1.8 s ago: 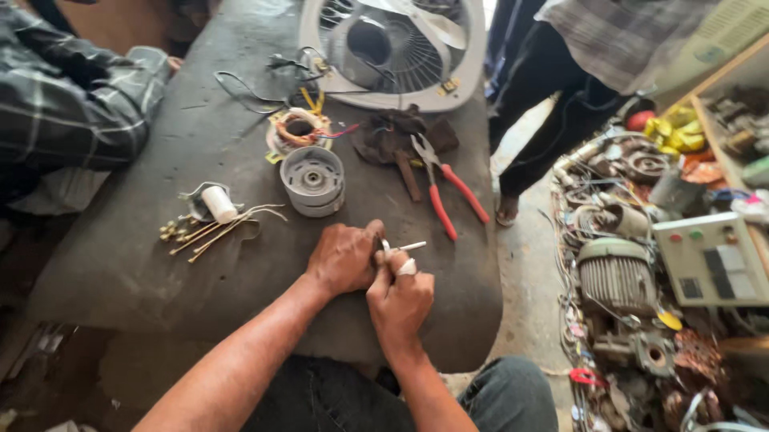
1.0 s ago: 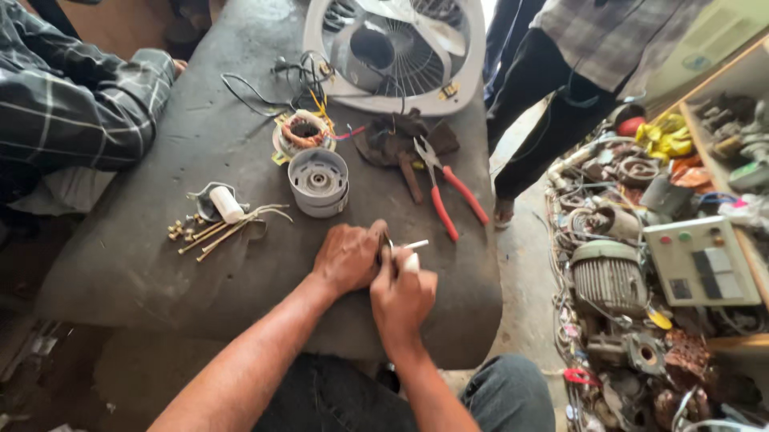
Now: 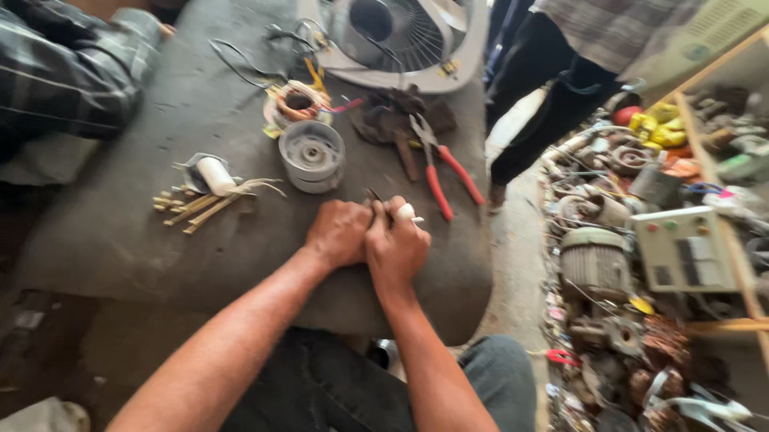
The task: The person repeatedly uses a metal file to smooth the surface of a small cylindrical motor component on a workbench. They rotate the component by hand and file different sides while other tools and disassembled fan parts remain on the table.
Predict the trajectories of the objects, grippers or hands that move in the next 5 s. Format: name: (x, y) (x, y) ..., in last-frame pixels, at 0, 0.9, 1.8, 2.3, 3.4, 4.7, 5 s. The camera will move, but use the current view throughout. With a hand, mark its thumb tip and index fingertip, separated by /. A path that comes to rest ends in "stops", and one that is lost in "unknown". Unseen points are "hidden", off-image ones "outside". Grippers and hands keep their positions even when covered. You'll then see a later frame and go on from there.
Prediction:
thin dark metal file: (377, 200) (377, 200) (377, 200) (377, 213) (380, 233) (373, 199) (376, 200)
right hand: (380, 216)/(388, 217) (379, 217)/(386, 219) (381, 217)/(384, 222) (378, 220)/(380, 219) (382, 235)/(389, 235) (378, 211)/(382, 219) (380, 216)/(383, 225)

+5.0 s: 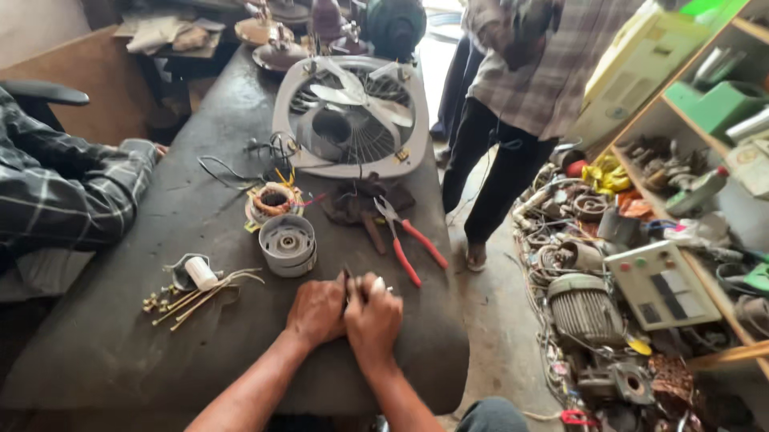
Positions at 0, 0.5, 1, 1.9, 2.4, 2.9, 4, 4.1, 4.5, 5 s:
thin dark metal file: (350, 276) (351, 288) (354, 288) (355, 293) (353, 283) (349, 272) (354, 285) (350, 272) (355, 295) (349, 271)

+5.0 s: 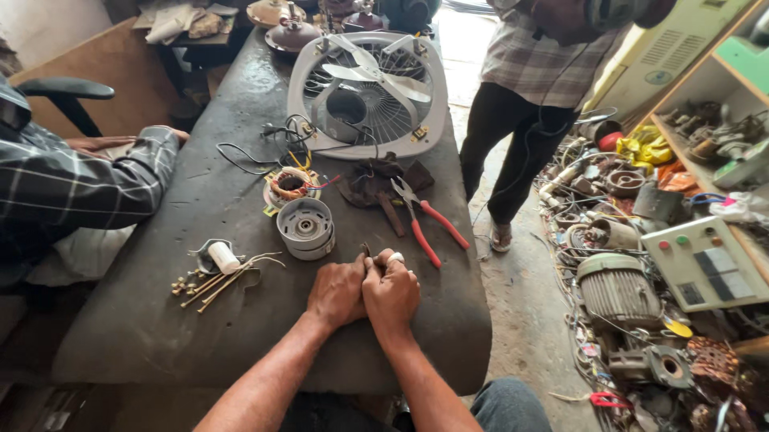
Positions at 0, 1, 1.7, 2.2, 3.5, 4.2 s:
small cylindrical motor rotor with shaft: (367, 274) (371, 277) (373, 282) (374, 284) (371, 289) (368, 280)
thin dark metal file: (368, 253) (372, 263) (376, 279) (437, 289) (419, 286) (421, 280)
left hand: (376, 290)/(364, 257) (377, 289)/(366, 262) (374, 286)/(364, 264) (387, 292)/(369, 271) (391, 294)/(366, 283) (385, 289)/(364, 267)
right hand: (376, 272)/(379, 276) (375, 268)/(381, 273) (373, 270)/(378, 274) (427, 294)/(427, 297) (424, 293)/(429, 297) (426, 289)/(430, 291)

